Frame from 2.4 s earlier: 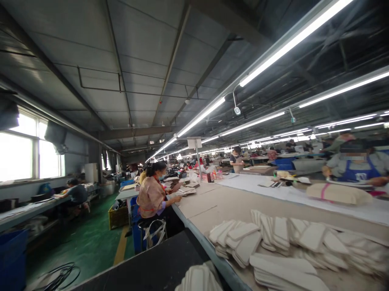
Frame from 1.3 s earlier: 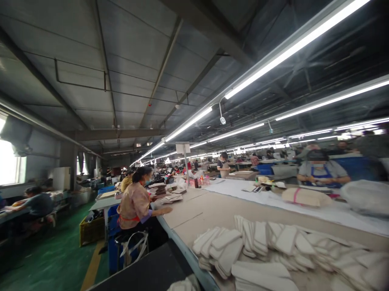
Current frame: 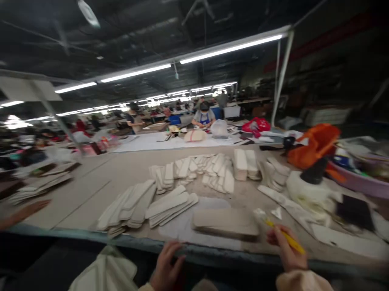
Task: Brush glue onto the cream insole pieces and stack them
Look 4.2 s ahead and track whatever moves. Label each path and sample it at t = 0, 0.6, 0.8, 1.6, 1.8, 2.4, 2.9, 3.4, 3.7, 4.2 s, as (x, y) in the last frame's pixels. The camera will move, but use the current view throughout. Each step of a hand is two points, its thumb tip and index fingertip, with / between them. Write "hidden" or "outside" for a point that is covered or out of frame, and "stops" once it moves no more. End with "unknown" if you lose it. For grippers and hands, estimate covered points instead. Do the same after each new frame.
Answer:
yellow-handled glue brush: (282, 234) (280, 232) (257, 213) (253, 211) (251, 211) (229, 217) (221, 218) (267, 230) (227, 224) (236, 230)
left hand: (184, 259)/(186, 249) (200, 228)/(198, 208) (199, 226)/(199, 209) (201, 231)/(202, 215) (200, 228)/(199, 209) stops
right hand: (278, 231)/(277, 230) (275, 229)/(277, 229) (252, 214)/(254, 212) unknown

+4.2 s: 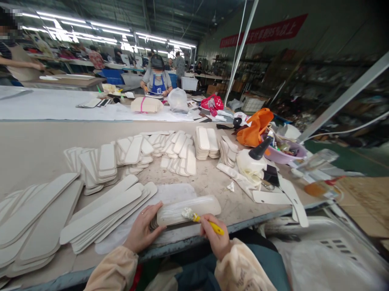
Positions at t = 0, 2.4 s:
yellow-handled glue brush: (204, 221) (255, 219)
left hand: (163, 225)/(161, 204) (114, 212)/(120, 203)
right hand: (203, 219)/(200, 227) (249, 226)/(246, 222)

